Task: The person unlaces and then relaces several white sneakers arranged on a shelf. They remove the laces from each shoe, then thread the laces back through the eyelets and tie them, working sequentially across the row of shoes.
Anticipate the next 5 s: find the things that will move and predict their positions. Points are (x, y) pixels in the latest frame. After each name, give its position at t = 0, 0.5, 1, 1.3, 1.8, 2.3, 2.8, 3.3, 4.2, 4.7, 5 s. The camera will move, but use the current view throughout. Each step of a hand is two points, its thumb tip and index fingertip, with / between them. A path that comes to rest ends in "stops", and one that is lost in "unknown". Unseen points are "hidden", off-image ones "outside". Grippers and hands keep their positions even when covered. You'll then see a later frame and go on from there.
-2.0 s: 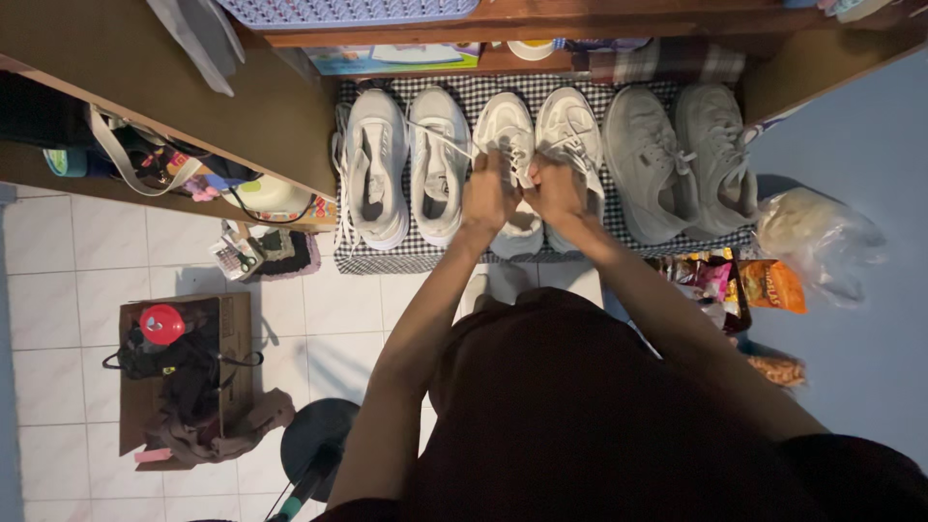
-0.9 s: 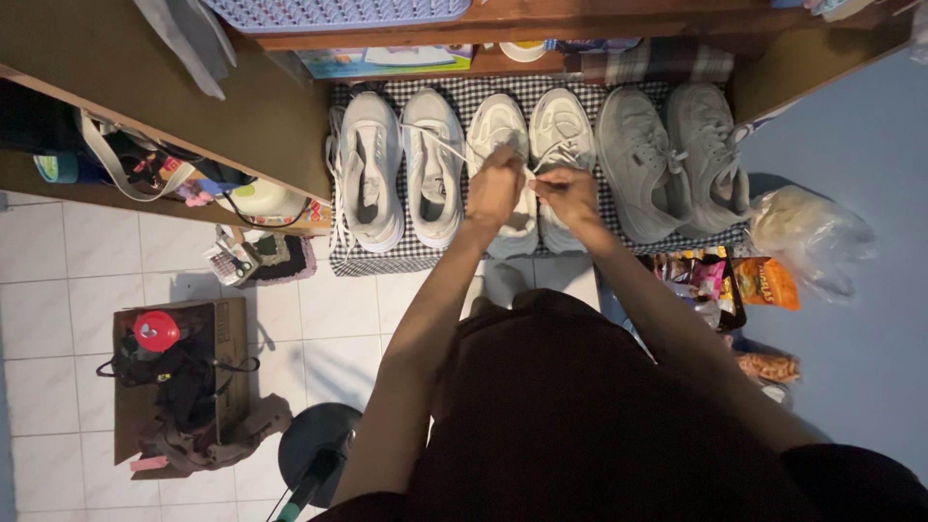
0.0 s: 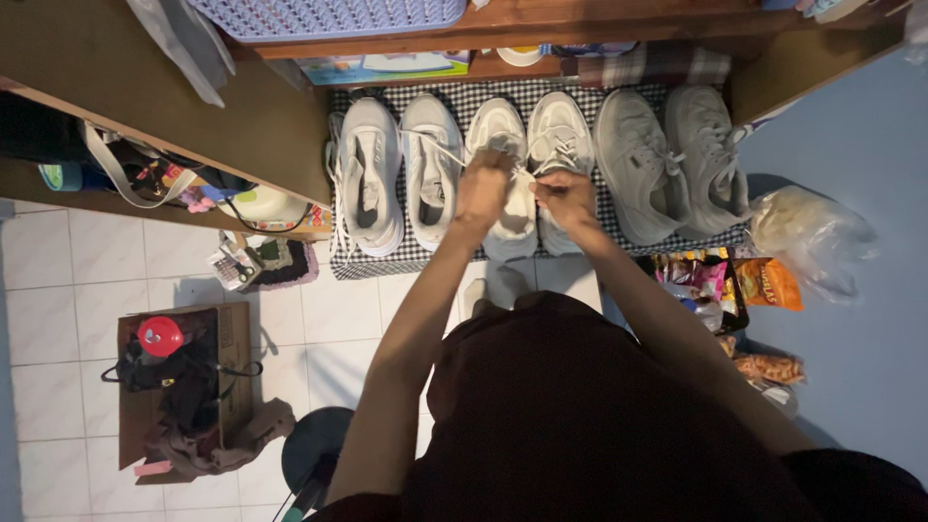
white shoelace: (513, 167) (513, 169) (510, 168) (500, 170) (494, 170) (489, 168) (495, 165) stops
left hand: (505, 184)/(504, 169) (504, 179)/(507, 172) (504, 186)/(497, 173) (476, 186)/(469, 175) (463, 184)/(456, 175) (447, 181)/(440, 172) (497, 187)/(474, 153) (492, 194)/(458, 175) (485, 193)/(465, 187) (489, 197)/(477, 178) (489, 195)/(482, 182)
right hand: (531, 186)/(535, 184) (530, 188)/(534, 185) (530, 187)/(534, 184) (530, 187)/(534, 184) (527, 190)/(537, 177) (531, 186)/(536, 177) (513, 189)/(509, 180) (526, 173)/(528, 166) (556, 156)/(563, 153) (509, 194)/(511, 177) (519, 183)/(519, 178)

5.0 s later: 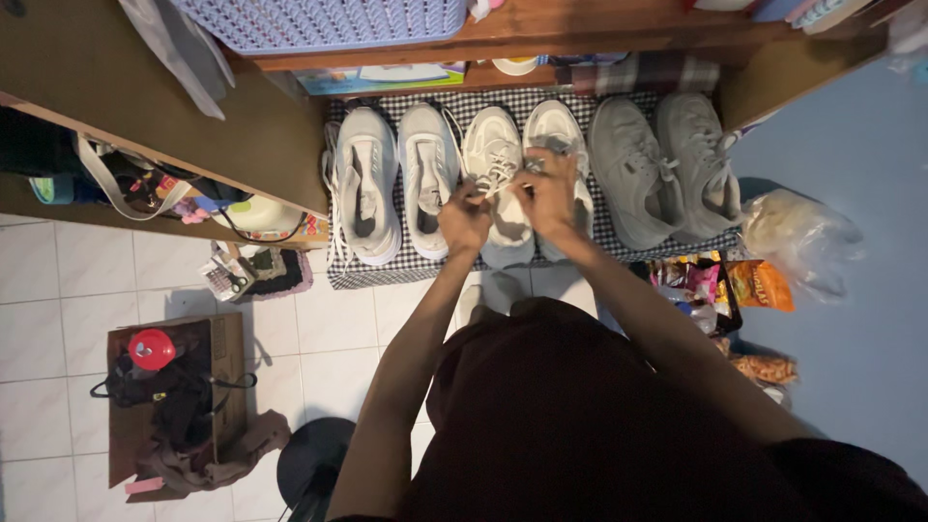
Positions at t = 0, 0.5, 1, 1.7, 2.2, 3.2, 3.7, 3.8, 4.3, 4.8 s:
white shoelace: (499, 173) (513, 165) (522, 162) (510, 167) (509, 167) (492, 166) (511, 168) (511, 168) (509, 165) (488, 165)
left hand: (487, 201)/(479, 187) (489, 201)/(489, 183) (506, 181)/(511, 169) (498, 177)/(501, 162) (487, 172)/(489, 169) (423, 153)/(420, 149) (512, 183)/(511, 174) (509, 179)/(510, 174) (492, 188)/(496, 171) (457, 159)/(457, 143)
right hand: (516, 189)/(516, 184) (587, 133)/(588, 133) (569, 137)/(577, 123) (529, 187)/(535, 179) (528, 187)/(539, 182) (527, 189)/(538, 184) (522, 188)/(536, 166) (524, 190)/(543, 163) (528, 186)/(537, 176) (527, 183)/(527, 172)

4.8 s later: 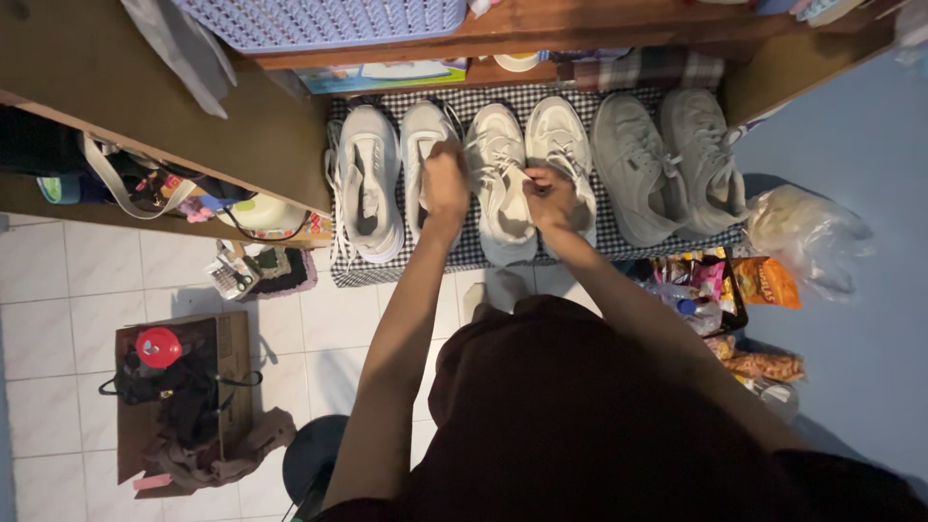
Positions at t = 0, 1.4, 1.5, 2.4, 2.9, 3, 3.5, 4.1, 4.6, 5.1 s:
white shoelace: (487, 164) (488, 168) (496, 166) (502, 164) (491, 170) (500, 164) (508, 157) (517, 165) (519, 161) (491, 161)
left hand: (456, 159)/(456, 143) (486, 198)/(469, 173) (482, 199)/(468, 176) (484, 199)/(467, 176) (482, 196)/(464, 175) (482, 196)/(463, 176) (499, 183)/(484, 164) (492, 167)/(491, 165) (512, 173)/(510, 164) (436, 151)/(442, 148)
right hand: (527, 182)/(526, 171) (502, 183)/(503, 180) (531, 151)/(530, 151) (560, 138)/(564, 134) (515, 177)/(514, 177) (547, 145)/(545, 148) (575, 104)/(579, 100) (523, 189)/(530, 186) stops

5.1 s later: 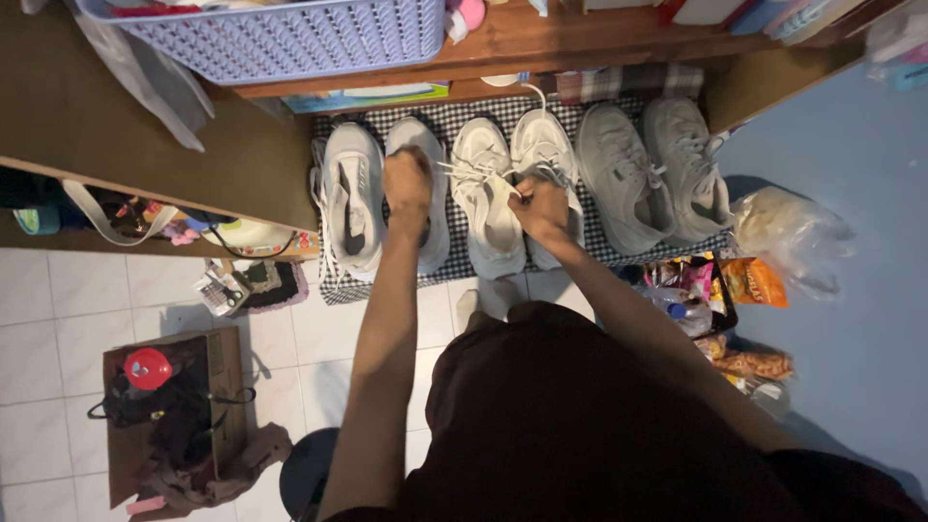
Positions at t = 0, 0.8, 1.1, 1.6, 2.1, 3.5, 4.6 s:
left hand: (419, 164)/(425, 160) (451, 167)/(447, 162) (453, 178)/(447, 157) (457, 172)/(455, 174) (406, 159)/(404, 158) (488, 224)/(464, 191) (470, 198)/(434, 175)
right hand: (512, 198)/(517, 195) (511, 195)/(518, 191) (509, 194)/(516, 192) (508, 197)/(515, 194) (507, 196)/(513, 192) (486, 187)/(482, 180) (482, 191)/(481, 186)

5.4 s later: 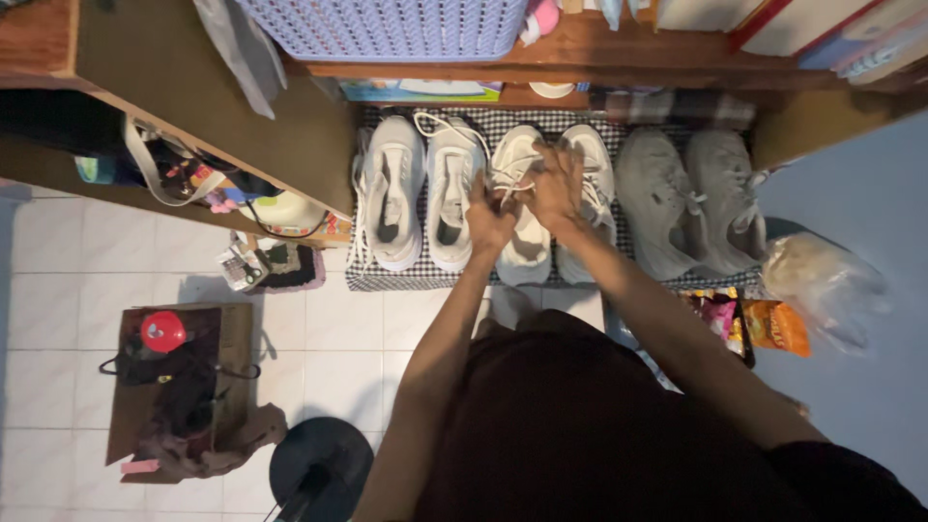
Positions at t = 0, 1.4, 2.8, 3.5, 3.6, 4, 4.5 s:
white shoelace: (508, 181) (540, 174) (545, 169) (523, 171) (530, 176) (515, 158) (529, 174)
left hand: (514, 200)/(480, 173) (521, 191)/(515, 175) (531, 176)/(533, 167) (487, 162)/(479, 139) (516, 170)/(518, 148) (544, 169)/(546, 169) (501, 162)/(516, 142)
right hand: (520, 196)/(522, 187) (621, 129)/(636, 124) (548, 192)/(560, 194) (561, 197)/(573, 201) stops

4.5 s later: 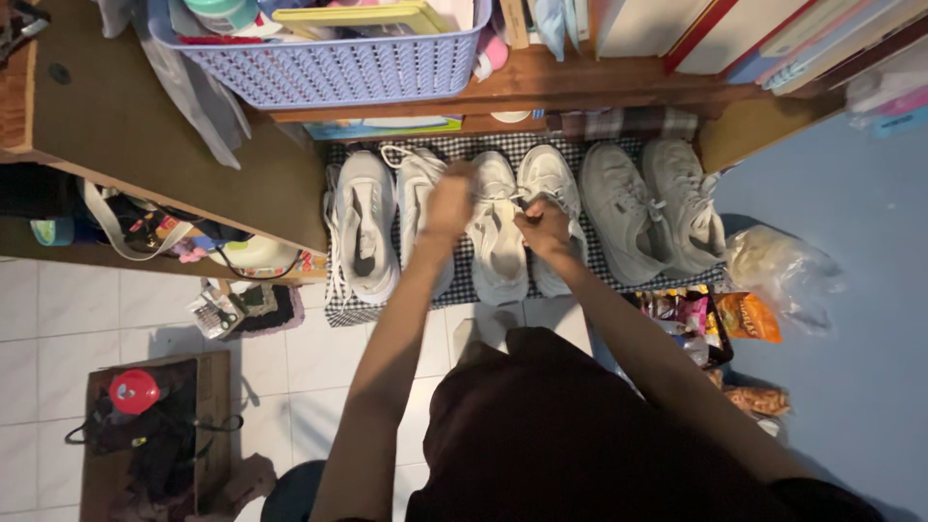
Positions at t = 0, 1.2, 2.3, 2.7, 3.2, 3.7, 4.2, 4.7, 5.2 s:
white shoelace: (487, 200) (473, 199) (465, 198) (472, 192) (471, 201) (506, 191) (481, 202) (497, 197) (483, 202)
left hand: (460, 191)/(472, 171) (487, 213)/(488, 199) (463, 206)/(439, 171) (491, 214)/(459, 199) (487, 215)/(454, 202) (476, 221)/(447, 203) (483, 223)/(451, 199) (486, 218)/(444, 198) (488, 215)/(471, 198)
right hand: (518, 216)/(529, 217) (516, 219)/(515, 202) (499, 219)/(494, 200) (496, 199)/(497, 192) (493, 213)/(493, 201) (608, 146)/(627, 141) (491, 210)/(490, 206) (555, 168)/(562, 160) (489, 208)/(492, 206)

